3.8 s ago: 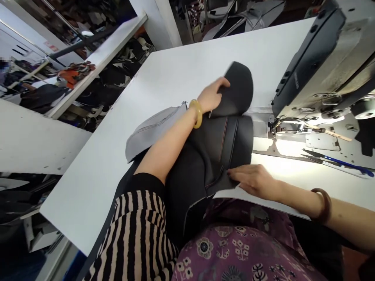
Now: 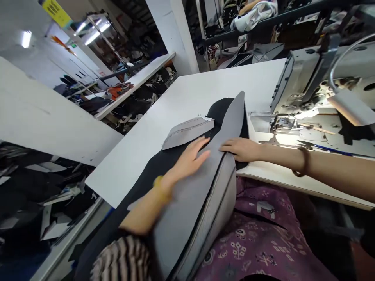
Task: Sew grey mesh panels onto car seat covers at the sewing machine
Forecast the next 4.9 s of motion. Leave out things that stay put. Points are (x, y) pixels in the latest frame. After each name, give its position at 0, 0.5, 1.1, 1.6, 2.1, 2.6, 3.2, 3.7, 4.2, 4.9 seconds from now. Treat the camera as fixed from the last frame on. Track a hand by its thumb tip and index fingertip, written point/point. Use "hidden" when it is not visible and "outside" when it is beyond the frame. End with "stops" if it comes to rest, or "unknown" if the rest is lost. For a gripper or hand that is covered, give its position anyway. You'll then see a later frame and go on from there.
black car seat cover with orange stripe: (161, 165) (176, 138) (194, 137) (193, 138) (195, 140) (195, 139) (210, 139) (212, 139) (212, 138) (216, 136)
grey mesh side panel: (196, 195) (194, 168) (211, 182) (225, 166) (229, 164) (228, 165) (241, 174) (242, 174) (239, 172) (235, 173)
left hand: (212, 159)/(213, 149) (212, 143)/(216, 133) (230, 144)/(233, 144) (252, 137)/(255, 136) (252, 135)/(256, 130) (255, 134)/(257, 129) (270, 139)/(272, 138) (272, 137)/(271, 135) (272, 138)/(272, 134) (267, 146)/(269, 142)
right hand: (234, 153)/(222, 152) (236, 145)/(232, 146) (244, 162)/(242, 162) (243, 161)/(242, 162) (242, 161)/(238, 161) (246, 162)/(244, 165) (264, 171)/(268, 177) (265, 169)/(268, 175) (266, 171)/(267, 176) (268, 165)/(264, 168)

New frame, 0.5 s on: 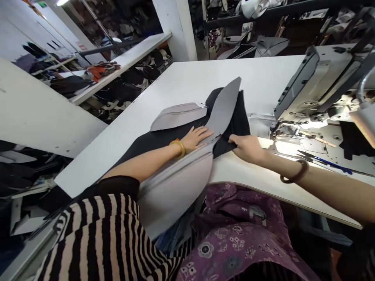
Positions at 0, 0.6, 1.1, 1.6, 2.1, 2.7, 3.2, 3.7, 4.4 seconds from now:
black car seat cover with orange stripe: (164, 140) (189, 137) (189, 137) (191, 139) (190, 139) (207, 143) (211, 142) (211, 141) (217, 139)
grey mesh side panel: (185, 172) (203, 190) (219, 172) (224, 171) (223, 172) (235, 183) (236, 182) (234, 180) (229, 182)
left hand: (207, 144)/(212, 133) (227, 149)/(230, 148) (250, 142)/(254, 140) (251, 140)/(254, 134) (253, 139)/(256, 133) (269, 146)/(270, 144) (271, 144)/(270, 141) (271, 145)/(271, 140) (265, 153)/(267, 149)
right hand: (233, 150)/(228, 151) (240, 168)/(237, 168) (239, 168)/(237, 168) (238, 168)/(233, 167) (241, 169)/(239, 171) (261, 181)/(264, 187) (261, 179)/(263, 185) (261, 180)/(263, 185) (265, 174)/(260, 177)

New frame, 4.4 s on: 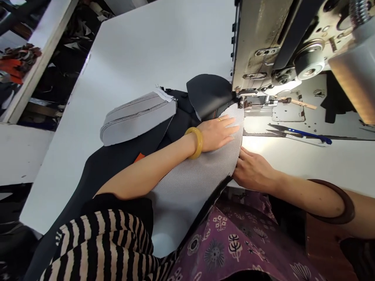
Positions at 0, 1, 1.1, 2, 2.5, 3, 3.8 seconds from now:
black car seat cover with orange stripe: (152, 144) (154, 148) (155, 149) (170, 141) (172, 141) (175, 133) (172, 121)
grey mesh side panel: (193, 183) (202, 163) (201, 163) (192, 209) (189, 201) (191, 190) (192, 178)
left hand: (231, 138)/(236, 129) (222, 208)/(222, 210) unknown
right hand: (232, 166)/(229, 167) (226, 154)/(232, 150) (224, 155)/(230, 150) (235, 180)/(226, 180) (233, 184)/(226, 181) (235, 174)/(225, 168) (237, 146)/(229, 142)

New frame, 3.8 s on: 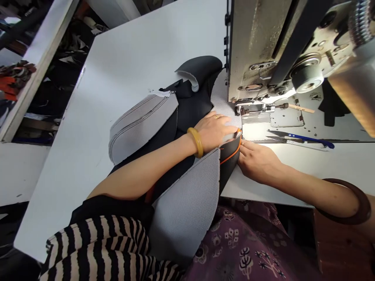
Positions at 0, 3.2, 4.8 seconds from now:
black car seat cover with orange stripe: (170, 133) (166, 147) (173, 136)
grey mesh side panel: (193, 191) (193, 196) (204, 197)
left hand: (235, 138)/(234, 132) (175, 186)/(183, 178) (232, 132)/(235, 128)
right hand: (238, 154)/(229, 150) (231, 158)/(223, 162) unknown

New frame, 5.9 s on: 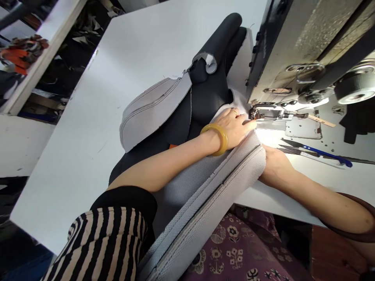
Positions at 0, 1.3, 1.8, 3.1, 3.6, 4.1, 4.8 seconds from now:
black car seat cover with orange stripe: (182, 129) (179, 130) (180, 129) (178, 124) (155, 153) (160, 211) (144, 190)
grey mesh side panel: (205, 191) (202, 192) (205, 193) (211, 189) (200, 205) (163, 156) (163, 149)
left hand: (246, 129)/(249, 126) (246, 131)/(245, 128) (244, 130)/(246, 128) (250, 124)/(248, 124) (148, 218)/(153, 200) outside (179, 242)/(189, 247)
right hand: (252, 152)/(250, 166) (252, 147)/(251, 136) (254, 146)/(252, 137) (256, 140)/(261, 136) (233, 159)/(235, 157) (216, 165)/(211, 160) (229, 158)/(220, 139)

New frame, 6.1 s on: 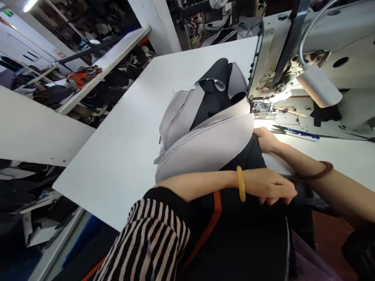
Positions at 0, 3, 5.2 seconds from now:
black car seat cover with orange stripe: (217, 203) (215, 160) (218, 175)
grey mesh side panel: (208, 144) (198, 115) (201, 124)
left hand: (287, 194)/(276, 201) (241, 124)/(244, 128) (242, 140)/(249, 140)

